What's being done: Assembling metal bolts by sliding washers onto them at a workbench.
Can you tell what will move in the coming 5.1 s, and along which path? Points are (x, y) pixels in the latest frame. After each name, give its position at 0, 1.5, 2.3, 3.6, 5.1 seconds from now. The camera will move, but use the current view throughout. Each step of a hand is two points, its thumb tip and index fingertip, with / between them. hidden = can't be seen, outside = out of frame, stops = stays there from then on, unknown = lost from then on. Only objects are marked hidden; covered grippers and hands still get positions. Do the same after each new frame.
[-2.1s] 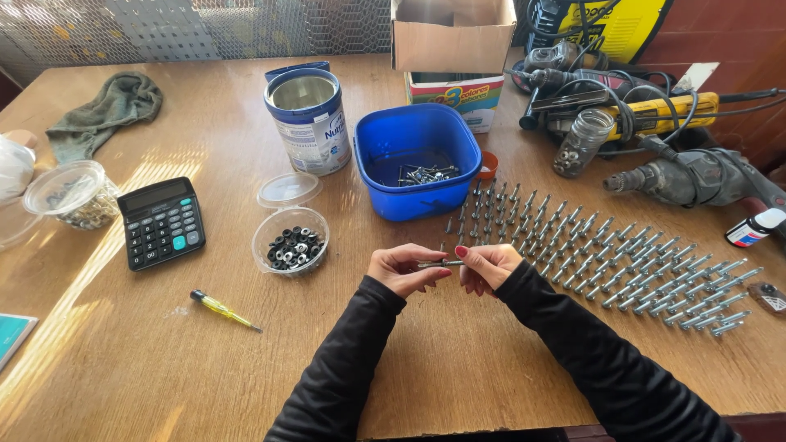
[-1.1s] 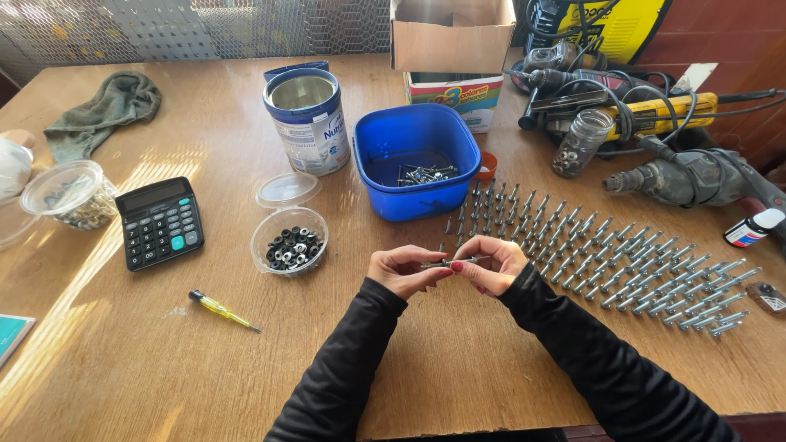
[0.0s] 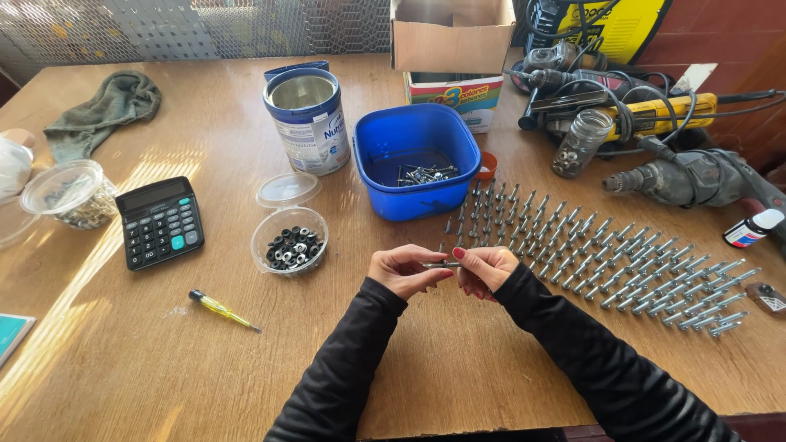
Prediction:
right hand: (457, 249)/(457, 282) (458, 246)/(463, 285) (458, 251)/(458, 273) (458, 246)/(464, 278) (459, 251)/(459, 258)

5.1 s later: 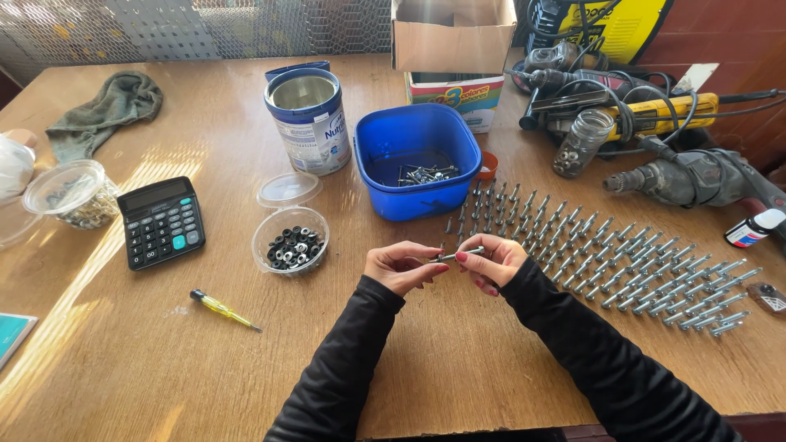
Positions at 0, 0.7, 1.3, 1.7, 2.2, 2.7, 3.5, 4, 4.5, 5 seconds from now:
long silver bolt with washer: (456, 255) (453, 259) (459, 255) (448, 259) (462, 236) (460, 238) (472, 232) (469, 237) (459, 260) (429, 271)
clear plastic tub of black washers: (291, 242) (291, 242) (291, 242) (291, 242) (291, 242) (297, 241) (289, 238) (248, 240) (229, 243) (229, 243)
clear round plastic lid: (289, 190) (289, 190) (289, 190) (289, 190) (289, 190) (289, 190) (289, 190) (235, 194) stops
left hand: (445, 269)/(439, 249) (445, 269)/(439, 250) (444, 268)/(437, 249) (441, 267)/(434, 246) (399, 233)/(388, 221) (292, 235)/(284, 222) (334, 248)/(322, 224) (285, 255)/(267, 229) (366, 246)/(361, 235) (430, 272)/(425, 260)
right hand: (460, 252)/(459, 258) (463, 241)/(465, 277) (460, 259)/(459, 256) (458, 248)/(458, 272) (468, 239)/(469, 239) (466, 243)/(468, 245) (481, 240)/(484, 243) (473, 240)/(477, 241) (467, 259)/(457, 266) (441, 277)/(433, 281)

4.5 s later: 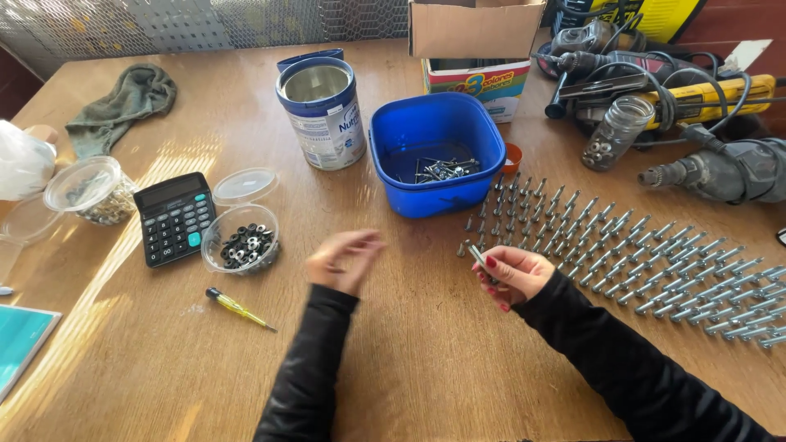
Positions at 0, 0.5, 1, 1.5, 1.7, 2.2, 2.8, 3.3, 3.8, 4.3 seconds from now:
long silver bolt with washer: (480, 260) (449, 273) (326, 228) (323, 230) (323, 230) stops
left hand: (382, 245)/(377, 233) (450, 274)/(444, 261) (327, 218)/(321, 210) (325, 226)/(315, 217) (324, 226)/(309, 215) (356, 200)/(339, 182) (454, 133)/(458, 136) (459, 131)/(456, 124) (454, 144)/(456, 131) (486, 236)/(481, 214)
right hand: (489, 259)/(478, 266) (461, 278)/(452, 281) (459, 282)/(452, 266) (463, 278)/(456, 265) (464, 278)/(457, 267) (465, 279)/(460, 266) (466, 281)/(462, 269) (464, 281)/(460, 268) (466, 277)/(462, 266) (492, 240)/(486, 235)

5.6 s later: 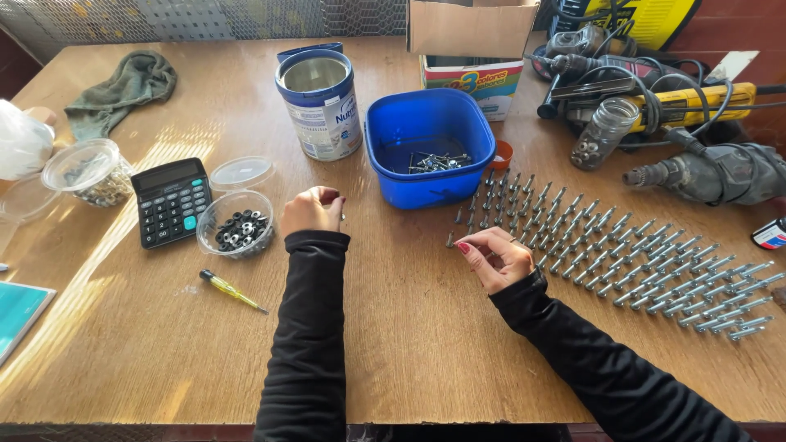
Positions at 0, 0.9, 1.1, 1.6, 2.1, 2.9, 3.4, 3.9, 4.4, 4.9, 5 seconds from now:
long silver bolt with washer: hidden hidden hidden hidden hidden hidden hidden (472, 174) (484, 236) (401, 217) (367, 199)
left hand: (343, 201)/(335, 196) (330, 194)/(318, 191) (342, 181)/(331, 180) (434, 137)/(436, 135) (466, 147)/(460, 147) (464, 174)/(445, 169) (454, 171)/(430, 167) (456, 168)/(445, 187) (475, 252)/(473, 237) (402, 217)/(403, 206) (371, 203)/(370, 190)
right hand: (464, 244)/(461, 243) (465, 244)/(460, 247) (465, 244)/(460, 247) (465, 247)/(460, 248) (460, 252)/(457, 253) (459, 256)/(456, 257) (458, 257)/(455, 259) (482, 237)/(474, 228) (482, 237)/(480, 235) (473, 244)/(471, 244) (473, 245)/(469, 245)

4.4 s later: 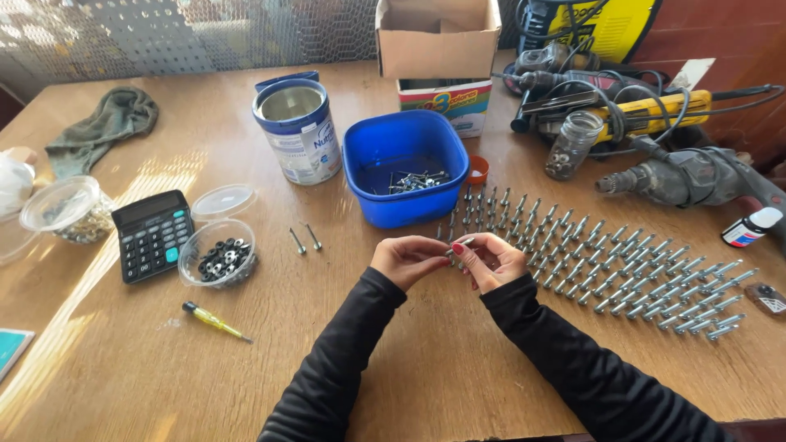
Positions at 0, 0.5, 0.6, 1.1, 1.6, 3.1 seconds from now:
long silver bolt with washer: (461, 246) (379, 232) (346, 216) (328, 221) (333, 233) (322, 240)
left hand: (453, 261)/(450, 247) (381, 232)/(381, 221) (350, 221)/(348, 208) (331, 217)/(326, 211) (329, 222)/(323, 223) (310, 204)/(310, 201)
right hand: (458, 246)/(457, 245) (450, 254)/(447, 254) (450, 255)/(446, 255) (447, 255)/(444, 258) (446, 257)/(442, 259) (416, 185)/(416, 171)

